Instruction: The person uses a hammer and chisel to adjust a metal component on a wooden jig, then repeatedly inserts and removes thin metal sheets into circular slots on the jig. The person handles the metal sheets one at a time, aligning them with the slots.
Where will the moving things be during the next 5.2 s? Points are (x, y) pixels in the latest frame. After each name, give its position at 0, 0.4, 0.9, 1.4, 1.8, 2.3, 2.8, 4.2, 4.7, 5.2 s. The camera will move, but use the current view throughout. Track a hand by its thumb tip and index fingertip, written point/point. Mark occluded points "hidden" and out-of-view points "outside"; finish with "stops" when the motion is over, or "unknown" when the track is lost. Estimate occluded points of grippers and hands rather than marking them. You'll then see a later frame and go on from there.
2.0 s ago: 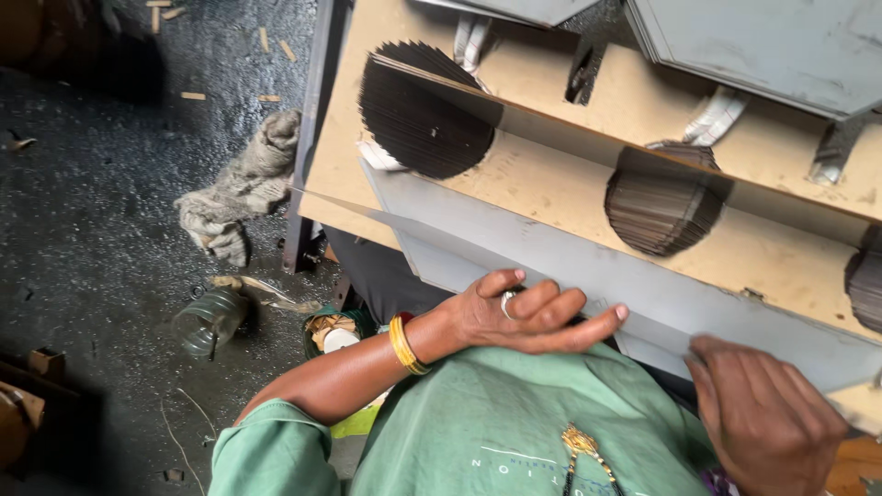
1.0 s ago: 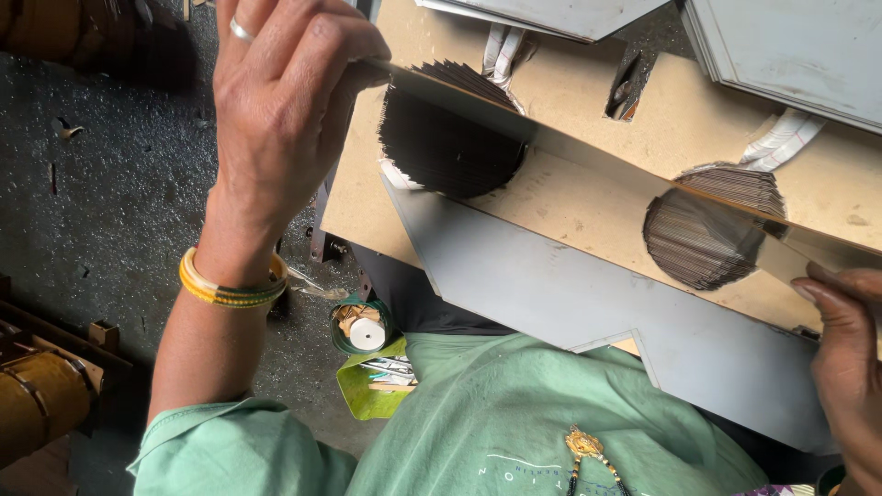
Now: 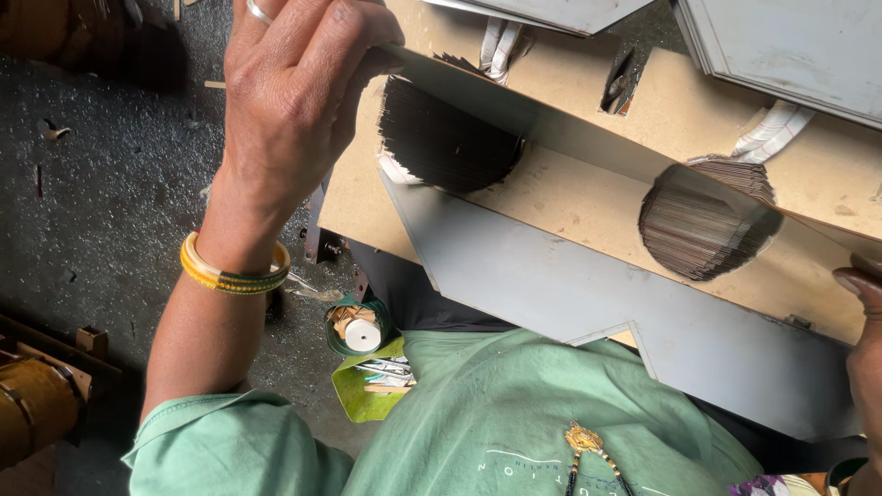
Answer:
thin notched grey metal sheet: (682, 175) (677, 176) (679, 166) (673, 161) (676, 169) (706, 198) stops
left hand: (376, 63)/(368, 52) (361, 56)/(355, 47) (349, 42)/(357, 18) unknown
right hand: (849, 285)/(831, 281) (825, 279)/(814, 279) (815, 262)/(809, 253) (802, 260)/(820, 257) (823, 262)/(844, 256) (871, 272)/outside (841, 253)/(879, 241) outside outside outside

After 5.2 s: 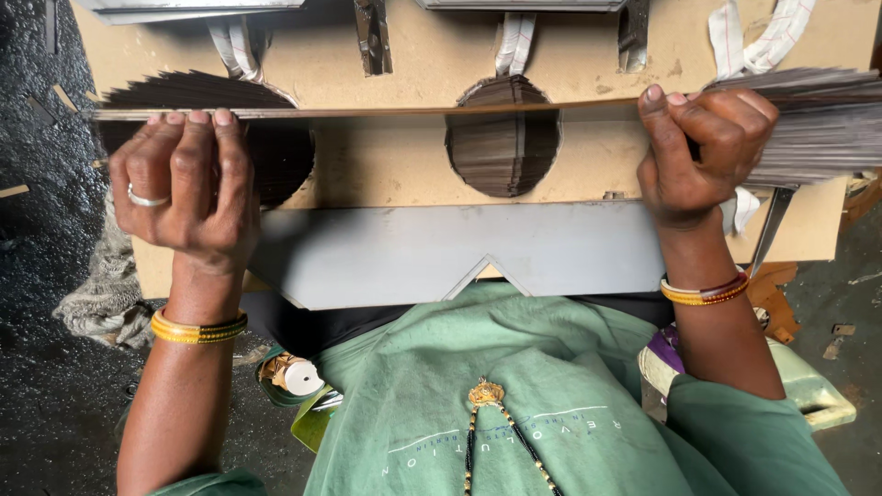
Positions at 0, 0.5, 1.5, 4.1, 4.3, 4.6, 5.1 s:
thin notched grey metal sheet: (487, 231) (487, 231) (472, 214) (510, 120) (505, 120) (489, 127) (493, 118)
left hand: (225, 110)/(221, 106) (464, 290)/(441, 202) (462, 268)/(437, 179) (504, 115)/(515, 109) (494, 115)/(506, 103) (494, 120)/(504, 109) (494, 110)/(508, 96)
right hand: (648, 103)/(643, 100) (514, 279)/(541, 203) (491, 268)/(530, 195) unknown

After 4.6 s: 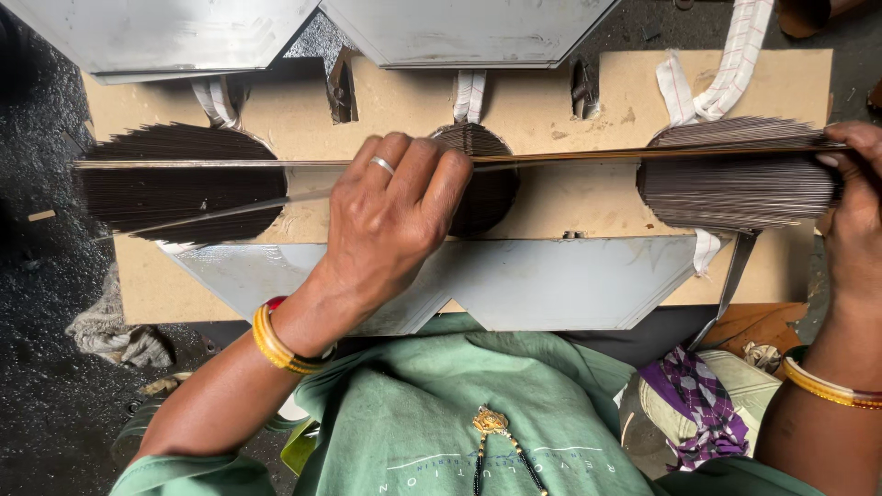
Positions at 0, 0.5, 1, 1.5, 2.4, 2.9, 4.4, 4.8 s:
thin notched grey metal sheet: (462, 169) (465, 161) (468, 161) (462, 153) (453, 157) (453, 144) stops
thin notched grey metal sheet: (455, 270) (455, 270) (455, 270) (455, 270) (455, 270) (443, 271) (417, 306) (437, 294)
left hand: (443, 171)/(448, 163) (443, 161)/(451, 151) (443, 166)/(453, 152) (452, 159)/(447, 78) (425, 168)/(436, 75) (431, 326)/(405, 229) (418, 352)/(415, 308) (359, 309)/(375, 299)
right hand: (843, 154)/(839, 146) (840, 156)/(837, 144) (843, 154)/(832, 150) (765, 170)/(841, 93) (630, 174)/(684, 59) (472, 316)/(493, 233) (470, 363)/(507, 289) (577, 309)/(572, 303)

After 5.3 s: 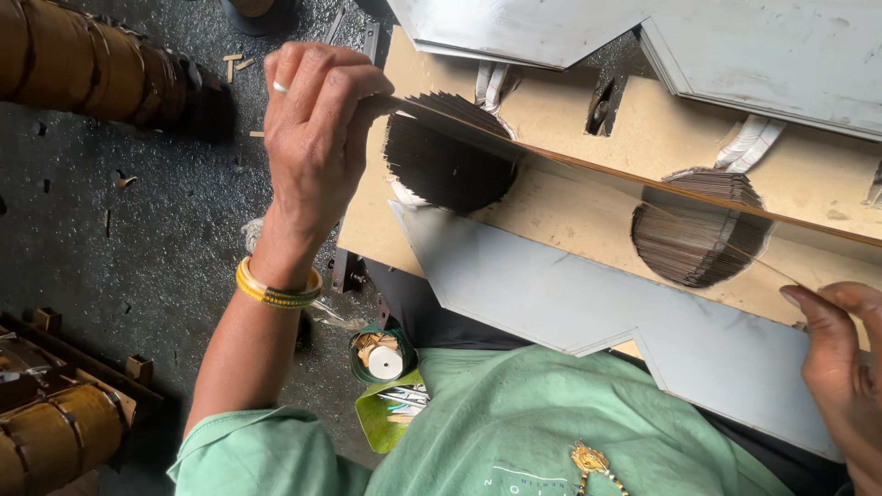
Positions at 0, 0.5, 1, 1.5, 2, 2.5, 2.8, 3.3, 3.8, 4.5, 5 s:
thin notched grey metal sheet: (661, 218) (663, 187) (685, 219) (680, 208) (714, 210) (703, 205) (698, 207) (701, 202) (711, 218) stops
thin notched grey metal sheet: (638, 304) (638, 304) (638, 304) (638, 304) (638, 304) (638, 304) (638, 304) (638, 304) (638, 304) (646, 314) (656, 319)
left hand: (388, 100)/(375, 91) (368, 86)/(354, 86) (365, 82)/(353, 83) (358, 102)/(355, 95) (409, 163)/(404, 158) (434, 145)/(423, 148) (472, 131)/(469, 139) (470, 143)/(476, 138) (607, 337)/(625, 265) (612, 361)/(620, 283) (581, 312)/(594, 291)
right hand: (807, 311)/(820, 311) (790, 258)/(821, 256) (770, 263)/(804, 266) (783, 252)/(825, 251) (853, 237)/outside outside outside outside (684, 363)/(735, 311) (663, 381)/(738, 321) outside

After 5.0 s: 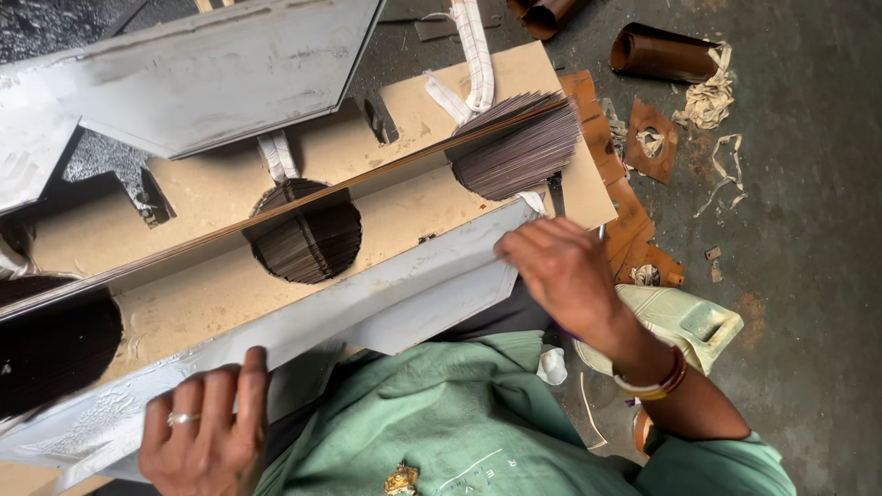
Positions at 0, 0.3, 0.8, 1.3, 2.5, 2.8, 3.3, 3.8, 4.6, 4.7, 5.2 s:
thin notched grey metal sheet: (331, 311) (337, 248) (343, 216) (298, 210) (284, 211) stops
left hand: (262, 362)/(251, 338) (310, 261)/(321, 224) (335, 197)/(352, 151) (278, 205)/(277, 182) (272, 215)/(198, 116) (254, 233)/(173, 127) (310, 348)/(267, 280) (316, 376)/(257, 305) (326, 371)/(268, 303) (328, 374)/(267, 304) (318, 385)/(315, 368)
right hand: (505, 252)/(507, 248) (590, 99)/(574, 106) (605, 77)/(601, 76) (593, 106)/(582, 100) (497, 156)/(499, 53) (448, 181)/(448, 83) (388, 326)/(377, 259) (372, 348)/(352, 265) (382, 344)/(362, 263) (377, 355)/(359, 265) (393, 351)/(410, 292)

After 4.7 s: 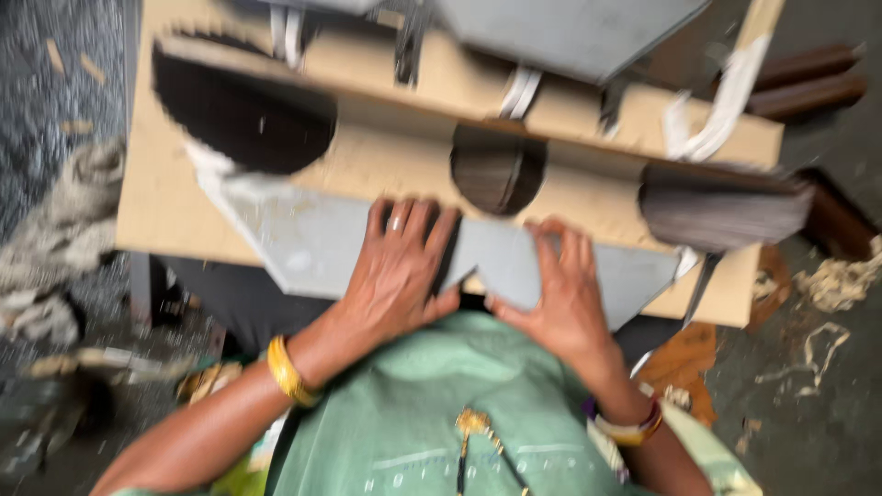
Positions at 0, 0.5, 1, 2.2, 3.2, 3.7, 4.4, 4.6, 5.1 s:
thin notched grey metal sheet: (482, 244) (478, 241) (471, 244) (455, 133) (483, 151) (490, 145) stops
left hand: (453, 295)/(448, 210) (446, 299)/(474, 283) (353, 245)/(370, 217) outside (102, 90)/(100, 71) (119, 77)/(111, 59) (141, 81)/(135, 66) stops
right hand: (491, 307)/(529, 224) (504, 312)/(557, 273) (560, 291)/(561, 279) (546, 178)/(569, 180) (573, 143)/(586, 138) (580, 140)/(589, 140) (583, 137)/(593, 140) (583, 137)/(590, 140) (583, 146)/(591, 144)

